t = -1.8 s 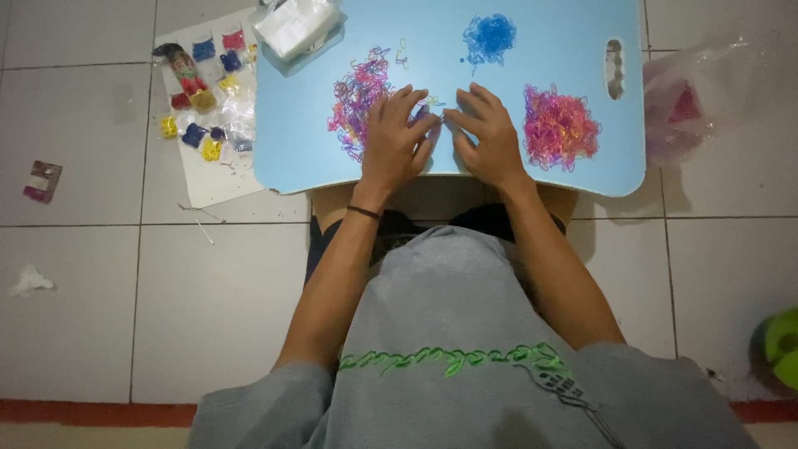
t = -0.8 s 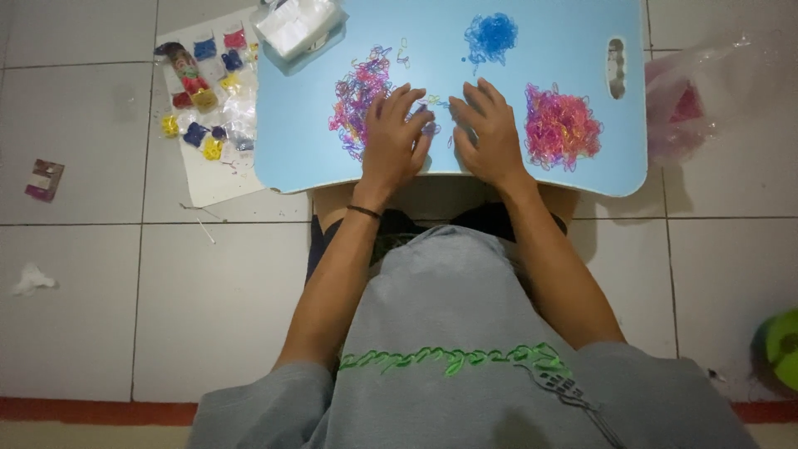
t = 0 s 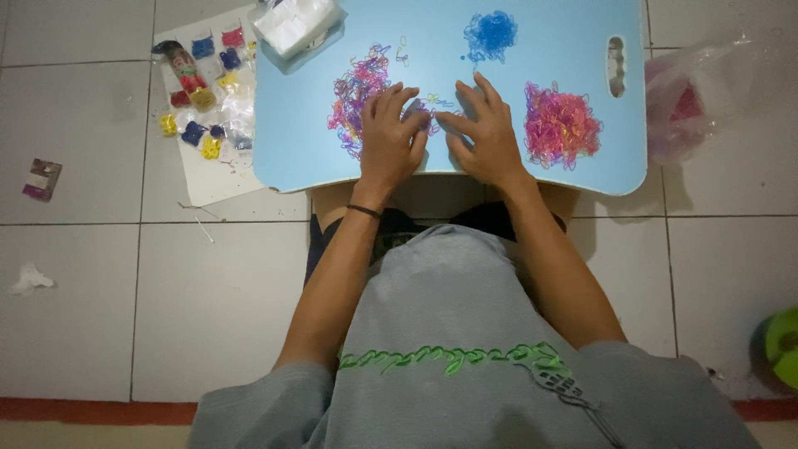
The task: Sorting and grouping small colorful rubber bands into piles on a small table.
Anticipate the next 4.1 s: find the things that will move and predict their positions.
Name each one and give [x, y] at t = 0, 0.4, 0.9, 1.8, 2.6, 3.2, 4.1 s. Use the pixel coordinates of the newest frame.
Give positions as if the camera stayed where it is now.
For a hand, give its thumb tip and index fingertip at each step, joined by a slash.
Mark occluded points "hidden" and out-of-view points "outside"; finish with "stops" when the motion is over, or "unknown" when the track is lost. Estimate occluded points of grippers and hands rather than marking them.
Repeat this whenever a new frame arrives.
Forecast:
left hand: [423, 126]/[428, 119] [426, 129]/[433, 110] [425, 129]/[429, 115] [428, 129]/[433, 122] [427, 131]/[434, 119] [414, 125]/[420, 119] [404, 122]/[411, 119]
right hand: [451, 139]/[437, 118] [455, 132]/[448, 117] [457, 129]/[451, 109] [447, 134]/[437, 126] [453, 130]/[447, 103] [446, 145]/[431, 121] [442, 147]/[439, 125]

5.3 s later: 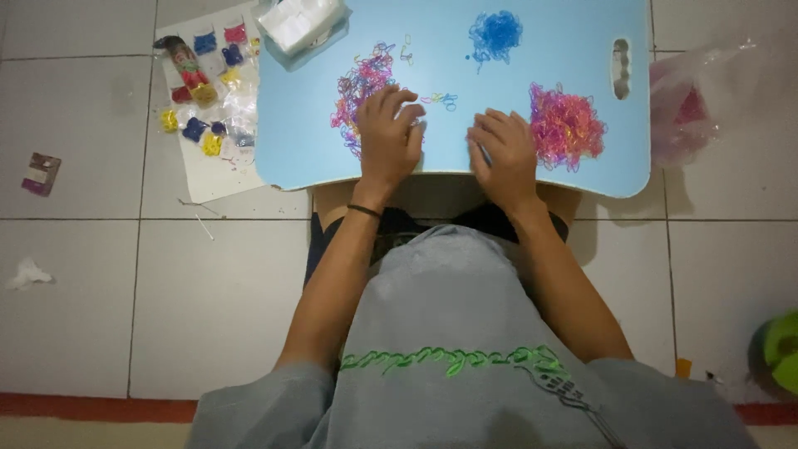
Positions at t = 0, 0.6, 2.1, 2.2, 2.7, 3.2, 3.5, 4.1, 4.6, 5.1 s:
small bunch of mixed-color rubber bands: hidden hidden hidden hidden [411, 125] [411, 125] [411, 125] [424, 129] [434, 132] [436, 132]
left hand: [418, 119]/[425, 114] [429, 124]/[436, 107] [409, 116]/[414, 100] [409, 117]/[415, 100] [289, 74]/[306, 59] [269, 72]/[307, 85] [379, 150]/[371, 121] [471, 160]/[445, 116] [417, 150]/[426, 130] [418, 153]/[430, 123]
right hand: [468, 139]/[468, 131] [456, 134]/[452, 123] [486, 96]/[519, 57] [470, 106]/[500, 64] [467, 111]/[483, 73] [467, 110]/[484, 74] [461, 119]/[479, 80] [470, 118]/[482, 84] [446, 146]/[442, 114] [437, 155]/[442, 121]

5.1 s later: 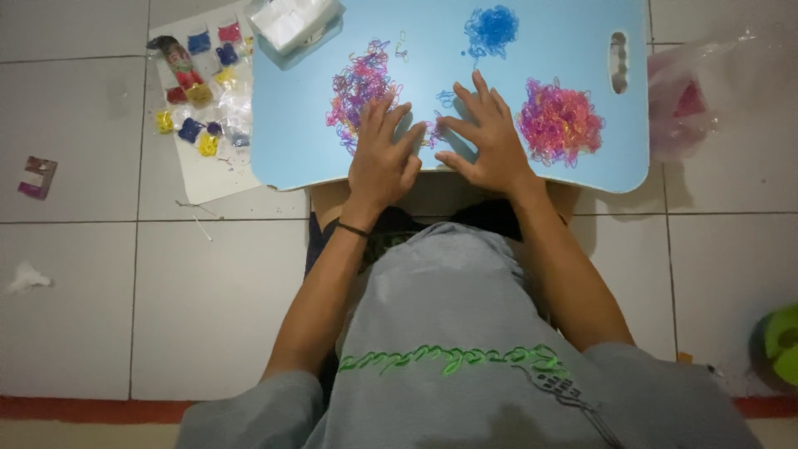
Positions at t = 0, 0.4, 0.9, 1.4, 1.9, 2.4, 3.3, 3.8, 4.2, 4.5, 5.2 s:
left hand: [414, 154]/[425, 124] [413, 152]/[419, 126] [415, 155]/[421, 129] [413, 154]/[419, 132] [421, 151]/[420, 134] [426, 150]/[426, 136] [433, 157]/[442, 144] [430, 156]/[434, 144] [429, 155]/[432, 142] [427, 154]/[430, 139] [428, 152]/[427, 133]
right hand: [433, 156]/[438, 122] [434, 162]/[433, 132] [433, 169]/[430, 127] [434, 162]/[435, 127] [440, 152]/[447, 127] [441, 158]/[443, 131] [442, 162]/[440, 137] [442, 157]/[440, 142] [444, 154]/[442, 133] [442, 156]/[441, 147] [441, 156]/[443, 128]

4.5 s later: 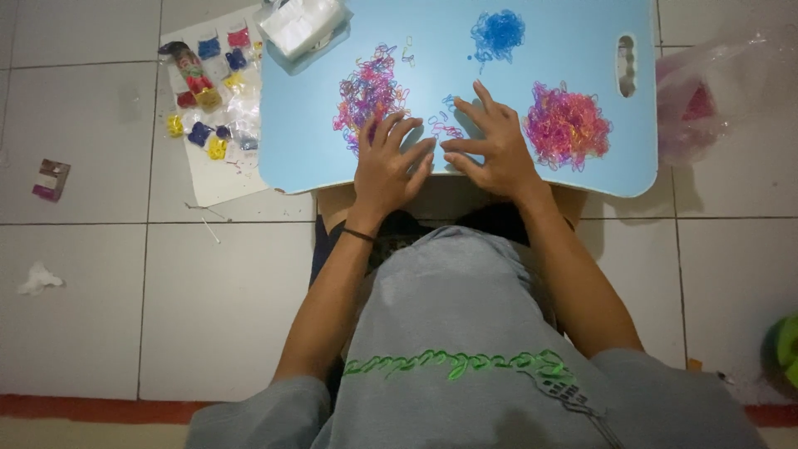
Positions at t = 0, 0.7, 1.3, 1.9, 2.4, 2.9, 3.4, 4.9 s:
left hand: [429, 155]/[433, 141] [430, 154]/[430, 135] [434, 154]/[433, 129] [432, 150]/[423, 121] [424, 149]/[429, 126] [387, 146]/[406, 134] [372, 139]/[381, 124] [376, 140]/[385, 134]
right hand: [445, 157]/[444, 149] [444, 158]/[445, 130] [443, 156]/[444, 138] [433, 162]/[432, 118] [452, 141]/[462, 104] [461, 144]/[456, 130] [413, 169]/[403, 149] [480, 155]/[509, 110]

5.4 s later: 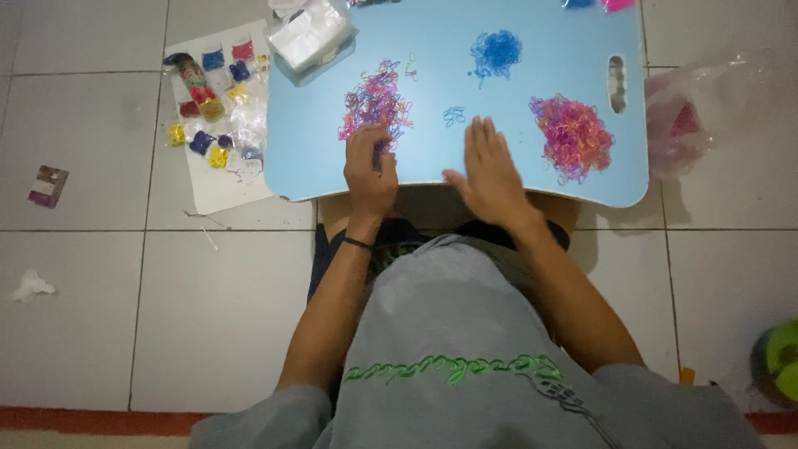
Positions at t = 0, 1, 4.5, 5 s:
left hand: [385, 147]/[393, 142] [306, 119]/[301, 100] [321, 337]/[335, 366] [300, 284]/[306, 315]
right hand: [443, 169]/[468, 128] [394, 184]/[420, 108] unknown

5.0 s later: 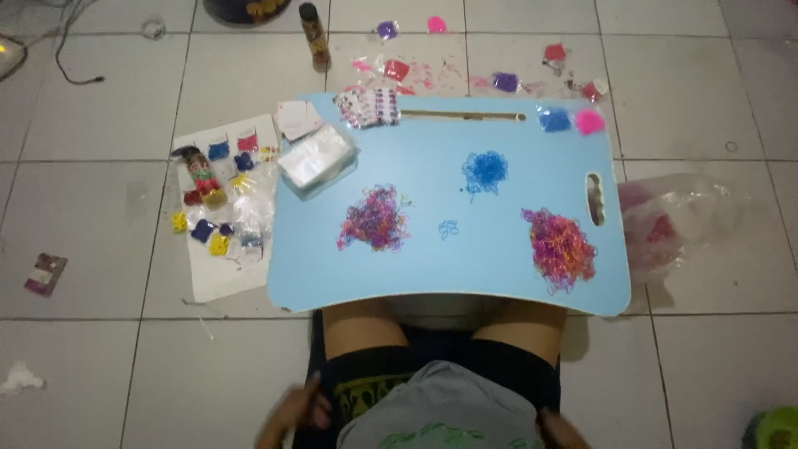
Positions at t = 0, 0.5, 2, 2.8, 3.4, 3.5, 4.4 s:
left hand: [303, 366]/[308, 400] [311, 237]/[318, 257] [415, 228]/[409, 212] [414, 227]/[412, 209] [413, 224]/[410, 205] [411, 223]/[409, 205] [413, 225]/[414, 214]

